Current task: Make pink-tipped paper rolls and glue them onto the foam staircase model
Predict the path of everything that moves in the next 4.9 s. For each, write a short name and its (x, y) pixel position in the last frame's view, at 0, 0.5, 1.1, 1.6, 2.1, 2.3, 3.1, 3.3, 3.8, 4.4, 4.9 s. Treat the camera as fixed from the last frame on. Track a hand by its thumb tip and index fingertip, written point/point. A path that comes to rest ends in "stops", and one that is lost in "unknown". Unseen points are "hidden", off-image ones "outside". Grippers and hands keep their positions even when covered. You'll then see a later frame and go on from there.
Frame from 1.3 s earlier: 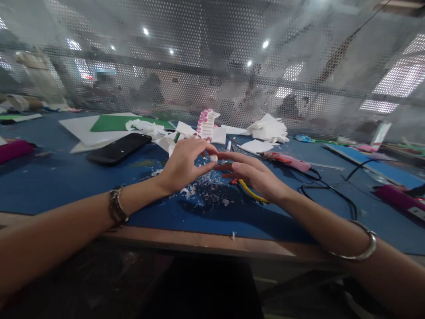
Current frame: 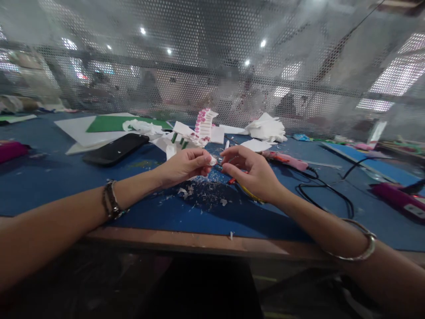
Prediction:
small white paper roll: (213, 161) (216, 165) (216, 165) (219, 166) (216, 166) (216, 165) (218, 166) stops
left hand: (216, 160)/(210, 165) (218, 172)/(217, 169) (219, 169)/(215, 171) (220, 169)/(216, 176) (221, 168)/(216, 176) (222, 169)/(219, 174) (221, 174)/(223, 173) (222, 174)/(221, 177) (220, 165)/(220, 174) (221, 172)/(223, 172) (221, 171)/(224, 172)
right hand: (223, 167)/(221, 159) (220, 169)/(212, 167) (221, 170)/(208, 161) (219, 171)/(212, 157) (221, 171)/(211, 165) (222, 169)/(218, 167) (222, 169)/(220, 162) (219, 174)/(214, 168) stops

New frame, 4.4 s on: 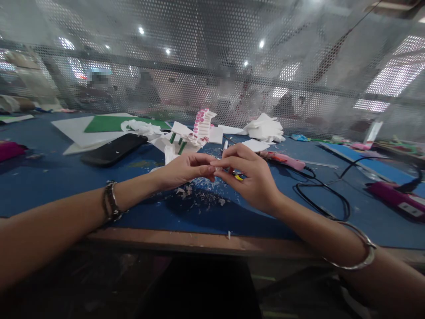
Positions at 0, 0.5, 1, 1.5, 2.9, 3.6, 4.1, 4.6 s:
small white paper roll: (217, 168) (217, 168) (218, 169) (216, 164) (221, 159) (218, 165) (219, 164) (220, 169)
left hand: (219, 172)/(221, 172) (219, 171)/(223, 172) (220, 171)/(224, 175) (217, 156)/(216, 177) (220, 164)/(227, 163) (223, 171)/(217, 164) (223, 175)/(224, 156) (220, 173)/(223, 175)
right hand: (217, 171)/(211, 168) (218, 172)/(212, 166) (217, 173)/(212, 167) (217, 171)/(211, 161) (222, 163)/(220, 159) (218, 169)/(218, 167) (221, 169)/(221, 165) (221, 171)/(218, 169)

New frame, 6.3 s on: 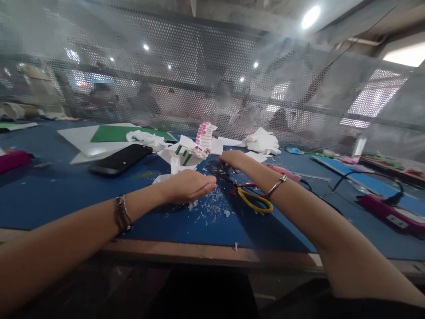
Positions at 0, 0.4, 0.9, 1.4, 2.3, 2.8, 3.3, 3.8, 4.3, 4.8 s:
small white paper roll: (214, 181) (212, 183) (212, 176) (211, 178) (213, 180) (212, 180) (213, 176) (214, 171) (215, 172) (218, 173)
white marker pen with pink cap: hidden hidden (261, 151) (260, 150) (236, 161) (233, 157) (255, 135) (273, 157) (265, 172) (265, 173)
left hand: (216, 187)/(205, 195) (217, 186)/(217, 187) (216, 180)/(218, 180) (216, 181)/(217, 184) (217, 183)/(217, 187) (217, 183)/(217, 187) (219, 178)/(221, 180) (218, 177)/(224, 172) (220, 178)/(218, 172) (220, 180)/(221, 175)

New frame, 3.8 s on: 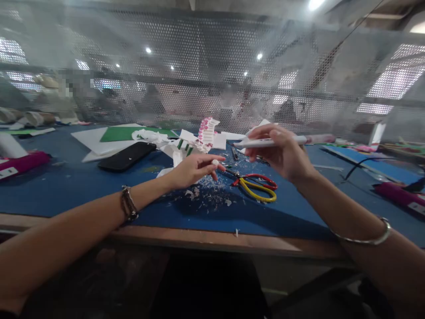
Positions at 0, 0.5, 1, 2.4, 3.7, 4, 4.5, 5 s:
white marker pen with pink cap: (272, 142) (265, 158) (266, 160) (264, 160) (267, 164) (268, 167) (271, 166) (271, 164)
left hand: (219, 168)/(226, 163) (221, 168)/(219, 163) (221, 170)/(222, 166) (224, 169)/(218, 163) (223, 171)/(216, 164) (223, 171)/(217, 164) stops
right hand: (268, 132)/(254, 143) (243, 151)/(234, 159) (243, 152)/(235, 161) (240, 153)/(230, 159) (238, 161)/(226, 162) (237, 163)/(226, 164) (238, 163)/(227, 165) (241, 159)/(229, 166)

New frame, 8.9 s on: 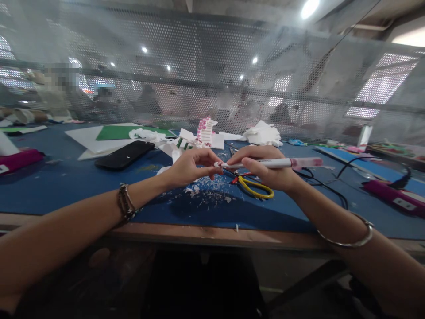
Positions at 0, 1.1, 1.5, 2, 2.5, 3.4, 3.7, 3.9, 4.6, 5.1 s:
left hand: (224, 172)/(219, 167) (223, 174)/(220, 168) (221, 174)/(219, 170) (221, 174)/(220, 169) (222, 174)/(221, 169) (222, 173)/(220, 167) (221, 168)/(225, 160) (219, 160)/(226, 156) (218, 155)/(220, 160) (220, 160)/(221, 160)

